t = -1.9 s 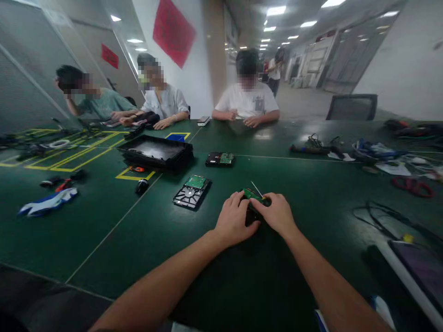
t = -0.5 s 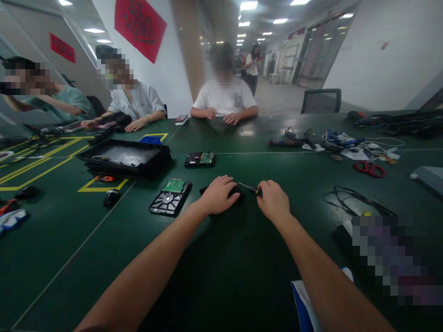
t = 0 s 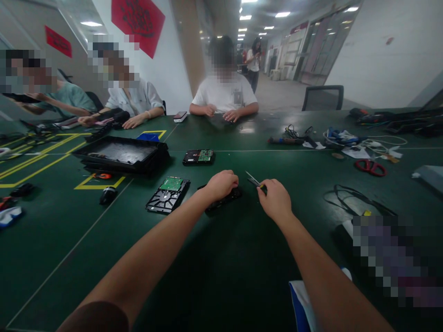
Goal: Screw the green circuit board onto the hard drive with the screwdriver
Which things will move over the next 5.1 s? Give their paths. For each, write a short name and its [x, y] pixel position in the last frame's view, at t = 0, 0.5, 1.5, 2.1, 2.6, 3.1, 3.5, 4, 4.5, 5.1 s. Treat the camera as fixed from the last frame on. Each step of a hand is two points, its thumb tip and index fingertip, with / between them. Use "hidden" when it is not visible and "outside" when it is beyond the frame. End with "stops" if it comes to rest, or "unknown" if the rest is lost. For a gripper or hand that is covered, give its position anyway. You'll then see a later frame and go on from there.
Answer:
small screwdriver: [258, 183] [292, 175] [279, 187] [264, 184] [255, 183] [260, 192] [241, 178] [226, 177] [196, 180] [229, 166]
black hard drive with white sticker: [221, 198] [215, 191] [220, 186] [216, 187] [220, 185] [213, 184] [211, 185] [206, 185] [177, 190] [173, 192]
black hard drive with ribbed base: [167, 195] [167, 195] [167, 195] [170, 192] [164, 195] [164, 195] [170, 192] [166, 193] [119, 212] [218, 184]
circuit board with chips: [253, 182] [278, 187] [274, 196] [260, 198] [253, 194] [255, 203] [237, 192] [224, 188] [195, 192] [183, 193]
green circuit board: [172, 184] [172, 184] [172, 184] [173, 183] [169, 183] [169, 183] [171, 182] [167, 185] [119, 203] [220, 176]
left hand: [235, 183]/[236, 185] [236, 183]/[236, 184] [227, 195]/[215, 174] [183, 192]/[165, 179] [222, 199]/[222, 180] [212, 191]/[208, 176] [180, 198]/[171, 182] [175, 199]/[161, 181] [127, 219]/[111, 203] [225, 192]/[219, 173]
right hand: [260, 186]/[259, 187] [288, 179]/[288, 179] [285, 198]/[279, 196] [262, 193]/[266, 187] [255, 194]/[254, 185] [257, 202]/[263, 193] [238, 190]/[243, 183] [225, 187]/[229, 181] [195, 191]/[202, 182] [220, 177]/[231, 177]

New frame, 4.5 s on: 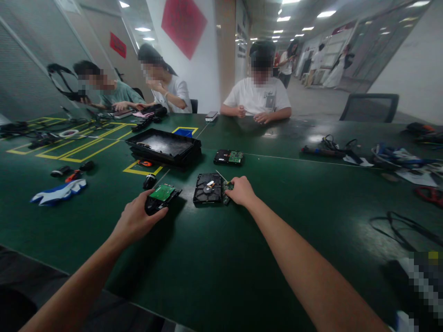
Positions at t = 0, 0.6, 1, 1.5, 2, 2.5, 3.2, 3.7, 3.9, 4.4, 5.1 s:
small screwdriver: [226, 181] [264, 173] [291, 182] [311, 184] [293, 190] [314, 188] [340, 195] [319, 196] [324, 195] [319, 195] [320, 198]
black hard drive with white sticker: [209, 188] [206, 189] [206, 189] [206, 189] [205, 189] [193, 188] [187, 189] stops
black hard drive with ribbed base: [161, 200] [251, 189] [280, 197] [273, 192] [260, 190] [260, 190] [262, 192] [258, 193] [255, 193] [256, 193] [257, 197]
circuit board with chips: [226, 193] [215, 192] [207, 192] stops
green circuit board: [163, 192] [258, 182] [289, 187] [300, 193] [291, 195] [311, 193] [321, 198] [302, 200] [308, 200] [307, 202] [309, 204]
left hand: [166, 207]/[154, 190] [257, 198]/[252, 178] [285, 209]/[281, 182] [279, 203]/[265, 177] [236, 195]/[240, 187] [221, 191]/[225, 183] [267, 205]/[259, 186] [267, 205]/[256, 185] [249, 183]/[250, 185] [254, 181]/[252, 185] [269, 182]/[267, 184]
right hand: [225, 191]/[231, 184] [253, 182]/[264, 184] [280, 192]/[288, 191] [301, 190]/[302, 191] [295, 198]/[294, 197] [317, 195]/[318, 194] [329, 199]/[331, 197] [308, 198]/[308, 195] [315, 200]/[317, 197] [317, 202]/[316, 201] [318, 203]/[319, 203]

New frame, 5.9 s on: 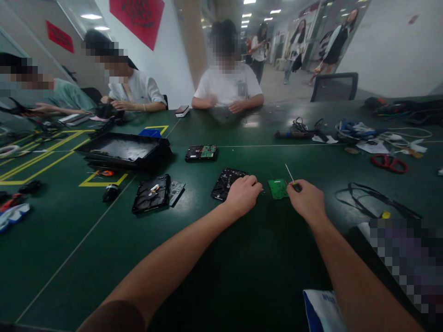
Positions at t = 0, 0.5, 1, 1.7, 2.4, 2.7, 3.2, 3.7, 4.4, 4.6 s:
small screwdriver: [293, 180] [287, 180] [282, 183] [284, 182] [285, 181] [291, 180] [295, 178] [253, 186] [278, 183] [282, 180]
black hard drive with ribbed base: [228, 184] [230, 188] [227, 196] [239, 170] [231, 176] [227, 189] [207, 188] [205, 189] [226, 204] [230, 207]
green circuit board: [278, 189] [276, 189] [278, 187] [279, 186] [282, 184] [282, 188] [280, 187] [247, 197] [265, 188] [264, 189]
left hand: [260, 188]/[258, 189] [234, 199]/[224, 173] [226, 217]/[215, 182] [231, 185]/[250, 170] [216, 192]/[239, 176] [223, 205]/[221, 168] [210, 200]/[190, 178] [207, 200]/[190, 180] [222, 223]/[213, 187] [224, 228]/[221, 188]
right hand: [289, 185]/[288, 186] [283, 182]/[286, 183] [272, 189]/[287, 184] [274, 190]/[288, 185] [278, 190]/[289, 181] [288, 184]/[290, 182] [285, 183]/[287, 180] [252, 193]/[250, 190] [271, 183]/[271, 180] [271, 184]/[271, 182]

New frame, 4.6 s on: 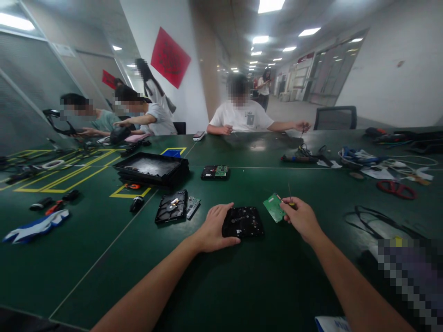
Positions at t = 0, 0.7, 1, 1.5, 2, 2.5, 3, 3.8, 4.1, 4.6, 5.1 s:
small screwdriver: [291, 199] [283, 203] [281, 204] [274, 208] [270, 212] [271, 211] [284, 204] [295, 191] [297, 192] [288, 173] [299, 150]
black hard drive with ribbed base: [242, 222] [249, 222] [253, 225] [252, 224] [254, 224] [252, 224] stops
green circuit board: [274, 207] [264, 216] [262, 217] [259, 220] stops
white and blue work glove: [332, 325] [332, 325] [332, 325] [332, 325] [332, 325] [332, 325] [332, 325] [332, 325] outside outside outside
left hand: [238, 241]/[235, 203] [252, 240]/[249, 204] [256, 244]/[254, 204] [242, 213]/[248, 210] [241, 217]/[245, 213] [254, 234]/[257, 227] [257, 241]/[262, 227] [257, 240]/[262, 225] outside outside outside
right hand: [281, 203]/[280, 201] [269, 212]/[269, 204] [267, 214]/[268, 206] [263, 218]/[263, 208] [264, 218]/[264, 209] [266, 215]/[266, 210] [281, 207]/[281, 209] [285, 189]/[284, 192] [286, 189]/[286, 192] [277, 170]/[278, 177] [282, 145]/[278, 158]

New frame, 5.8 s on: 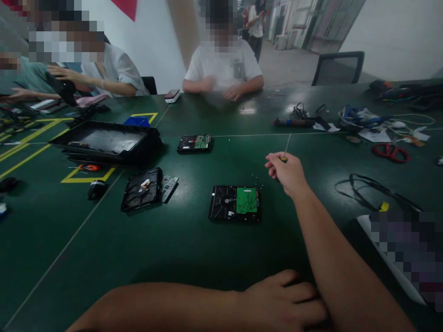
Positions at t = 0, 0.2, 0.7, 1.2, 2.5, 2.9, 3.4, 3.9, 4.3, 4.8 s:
small screwdriver: [284, 155] [271, 164] [265, 174] [269, 169] [265, 168] [262, 169] [267, 169] [263, 171] stops
black hard drive with ribbed base: [235, 204] [235, 204] [234, 202] [232, 199] [232, 195] stops
green circuit board: [246, 200] [246, 200] [248, 197] [246, 193] stops
white and blue work glove: [320, 311] [316, 302] stops
left hand: outside [307, 309]/[302, 277] [257, 226]/[261, 207] [250, 220]/[257, 205] [246, 219]/[253, 207] [249, 220]/[250, 198] [247, 212]/[233, 180] [246, 211]/[234, 181] [243, 210]/[238, 184] [244, 213]/[242, 184]
right hand: [268, 156]/[267, 160] [259, 174]/[261, 175] [260, 187]/[261, 184] [264, 182]/[263, 181] [256, 180]/[260, 177] [258, 176]/[259, 177] [260, 178]/[260, 175] [260, 177]/[260, 179] [262, 174]/[262, 176] [256, 177]/[256, 179]

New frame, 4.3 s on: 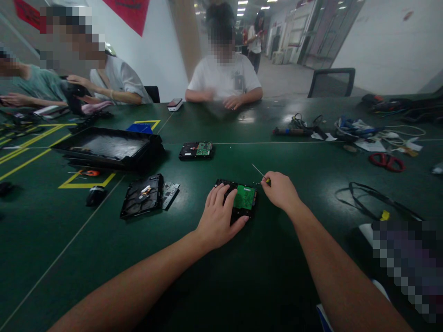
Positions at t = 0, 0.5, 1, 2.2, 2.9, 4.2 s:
small screwdriver: [264, 176] [264, 174] [264, 170] [268, 174] [259, 179] [247, 184]
black hard drive with ribbed base: [234, 198] [233, 199] [231, 195] [221, 204] [220, 205] [211, 200]
green circuit board: [244, 197] [245, 197] [244, 193] [229, 212] [233, 211] [207, 209]
left hand: [245, 216]/[240, 189] [246, 220]/[244, 190] [253, 232]/[257, 207] [232, 234]/[231, 216] [242, 218]/[231, 195] [216, 212]/[204, 190]
right hand: [263, 180]/[263, 182] [257, 182]/[257, 185] [256, 179]/[256, 184] [265, 182]/[263, 184] [258, 180]/[257, 181] [249, 184]/[246, 181]

